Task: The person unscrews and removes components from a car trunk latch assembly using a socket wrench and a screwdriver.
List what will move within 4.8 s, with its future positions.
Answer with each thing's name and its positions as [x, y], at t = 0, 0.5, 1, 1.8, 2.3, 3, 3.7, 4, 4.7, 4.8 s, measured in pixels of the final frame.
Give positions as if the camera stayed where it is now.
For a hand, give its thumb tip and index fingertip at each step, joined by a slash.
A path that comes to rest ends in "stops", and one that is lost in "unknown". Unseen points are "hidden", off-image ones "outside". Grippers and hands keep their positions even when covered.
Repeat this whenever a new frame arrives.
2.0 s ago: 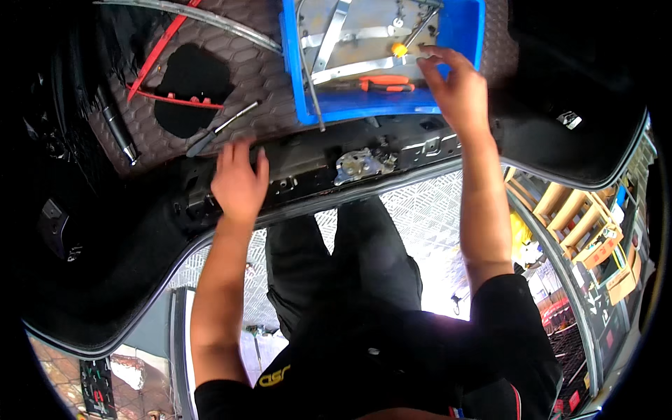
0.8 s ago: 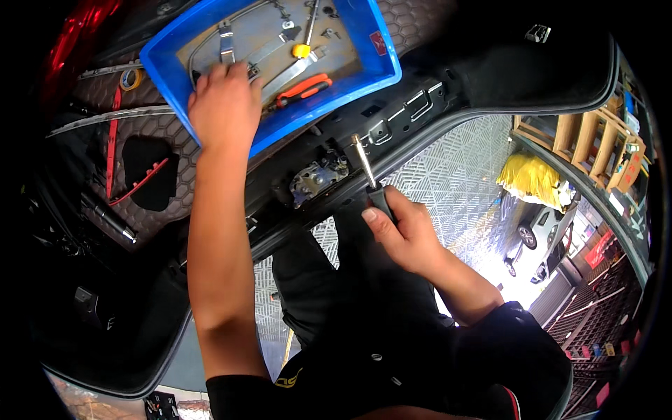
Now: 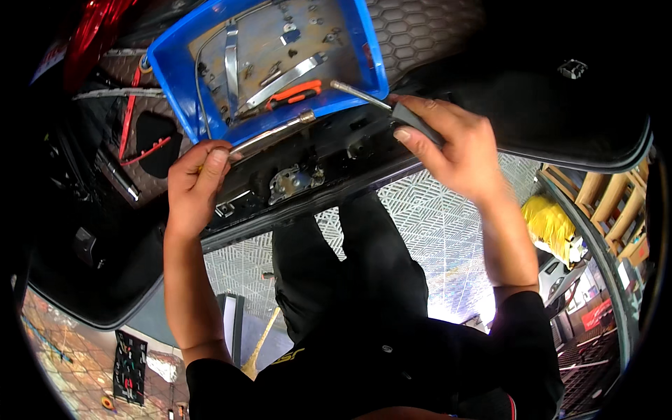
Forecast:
black-handled socket driver: [393, 109] [351, 133] [312, 191] [251, 260] [231, 282] [228, 274] [223, 269] stops
extension bar with yellow-taped socket: [262, 135] [245, 165] [227, 212] [175, 230] [206, 247] [203, 245] stops
left hand: [219, 151]/[231, 153] [206, 176]/[221, 174] [200, 214]/[215, 216] [147, 213]/[154, 195] [191, 220]/[213, 212] [194, 228]/[209, 222] stops
right hand: [399, 134]/[406, 102] [365, 158]/[354, 120] [336, 190]/[293, 178] [274, 275]/[276, 261] [219, 195]/[220, 182] [219, 194]/[219, 187] [223, 195]/[226, 187] [222, 193]/[225, 188] [233, 189]/[242, 188] [231, 187]/[239, 187]

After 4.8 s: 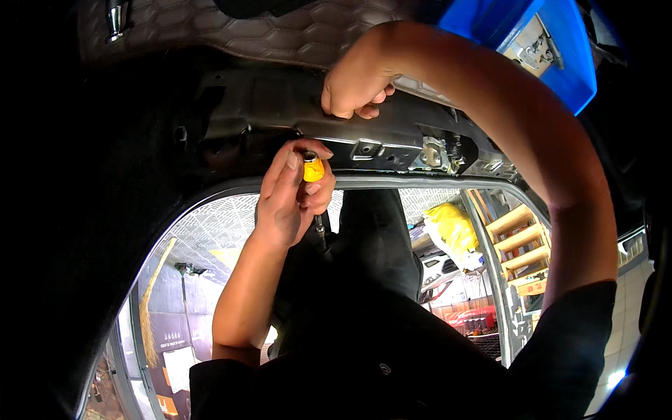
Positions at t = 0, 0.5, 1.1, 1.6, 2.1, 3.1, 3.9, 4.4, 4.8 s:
black-handled socket driver: [323, 243] [323, 240] [460, 142] [439, 24] [405, 6] [370, 11] [356, 8] [366, 14] [381, 14]
extension bar with yellow-taped socket: [316, 194] [317, 194] [308, 51] [401, 68] [375, 59] [354, 77] [342, 73] [349, 81] [353, 90]
left hand: [288, 150]/[325, 155] [288, 152]/[327, 154] [201, 16]/outside [249, 92]/[238, 59] [244, 122]/[250, 99] [247, 125]/[254, 102] unknown
right hand: [352, 107]/[358, 114] [351, 106]/[355, 118] [523, 191]/[464, 124] unknown

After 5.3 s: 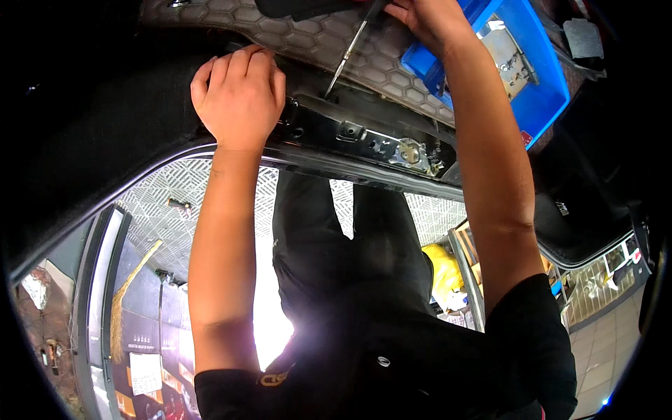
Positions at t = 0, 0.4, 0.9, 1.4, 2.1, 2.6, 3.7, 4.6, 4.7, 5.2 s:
black-handled socket driver: [365, 22] [365, 17] [370, 13] [373, 9] outside [400, 10] [378, 25] [372, 23] stops
extension bar with yellow-taped socket: [336, 78] [339, 75] [343, 71] [345, 64] [372, 40] [371, 60] [349, 80] [345, 74] [343, 76] [346, 81]
left hand: [269, 63]/[265, 51] [269, 58]/[262, 53] [280, 60]/[263, 63] [285, 59]/[270, 57] [304, 48]/[290, 48] [301, 59]/[291, 59] [276, 61]/[266, 59] stops
right hand: outside outside outside outside outside outside outside [368, 0]/outside outside outside

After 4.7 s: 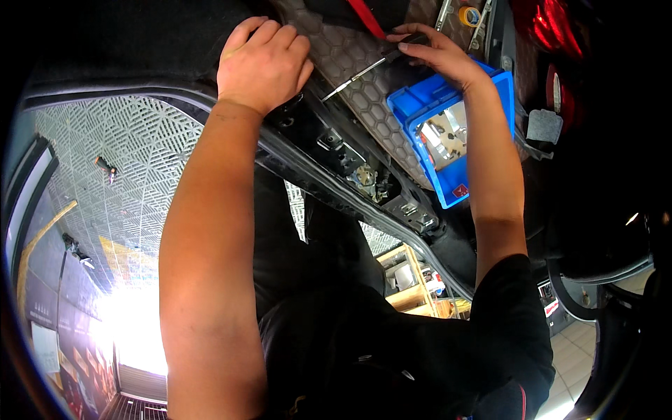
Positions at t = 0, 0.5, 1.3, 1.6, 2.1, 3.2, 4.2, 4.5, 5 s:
black-handled socket driver: [385, 59] [382, 58] [382, 62] [393, 57] [376, 51] [373, 53] [368, 64] stops
left hand: [303, 55]/[298, 45] [302, 54]/[297, 44] [305, 58]/[298, 50] [380, 61]/[382, 40] [399, 56]/[394, 51] [399, 56]/[392, 55] [397, 50]/[392, 54] [396, 46]/[392, 51] [400, 49]/[395, 57]
right hand: [396, 39]/[397, 35] [397, 33]/[398, 28] [413, 31]/[410, 24] [422, 33]/[412, 27] [414, 28]/[408, 18] [415, 26]/[408, 19] [420, 26]/[410, 23] stops

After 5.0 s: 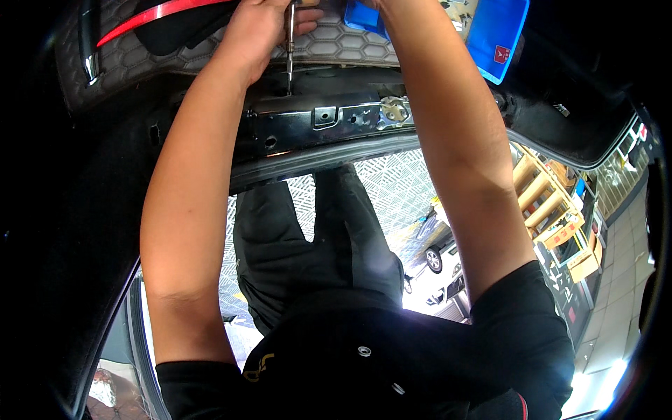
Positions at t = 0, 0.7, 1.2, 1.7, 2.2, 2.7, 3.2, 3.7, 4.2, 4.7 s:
black-handled socket driver: [292, 15] [292, 16] hidden hidden hidden hidden hidden hidden [267, 1] outside
extension bar with yellow-taped socket: [289, 72] [289, 71] [282, 76] [283, 78] [283, 81] [284, 83] [280, 75] [285, 70] [269, 63] [262, 50]
right hand: outside outside outside outside outside outside outside outside [457, 40]/[457, 33] [447, 38]/[446, 30]

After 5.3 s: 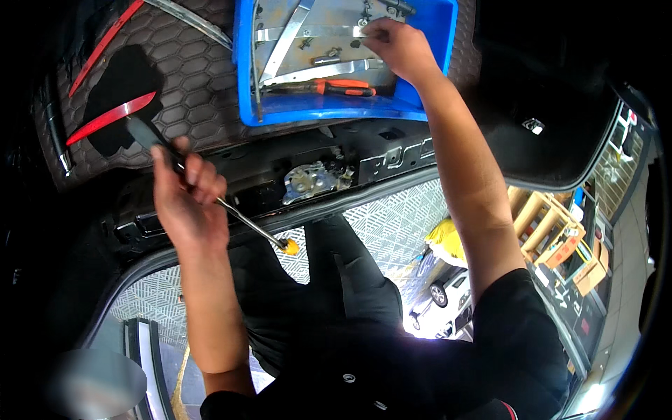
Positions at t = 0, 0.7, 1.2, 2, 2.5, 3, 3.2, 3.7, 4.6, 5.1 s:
black-handled socket driver: [168, 154] [220, 181] [220, 185] [219, 182] [221, 183] [221, 181] [221, 180] [220, 183] [221, 187] [241, 168]
extension bar with yellow-taped socket: [255, 227] [296, 239] [294, 239] [293, 241] [295, 242] [294, 241] [295, 241] [294, 241] [294, 241] [314, 220]
small metal nut: hidden [352, 24] [364, 65] [380, 135] [377, 135] [377, 137] [378, 136] hidden hidden hidden
left hand: [152, 149]/[182, 138] [207, 173]/[229, 166] [205, 174]/[226, 165] [205, 172]/[227, 167] [208, 170]/[229, 164] [208, 170]/[230, 164] [208, 171]/[231, 163] [210, 171]/[230, 165] [209, 171]/[228, 169] [238, 158]/[254, 148]
right hand: [368, 39]/[368, 29] [363, 25]/[351, 18] [382, 35]/[375, 22] [388, 136]/[380, 129] [383, 138]/[378, 132] [385, 136]/[378, 133] [386, 134]/[379, 132] [385, 135]/[377, 135] [388, 136]/[383, 143] [388, 111]/[378, 109]

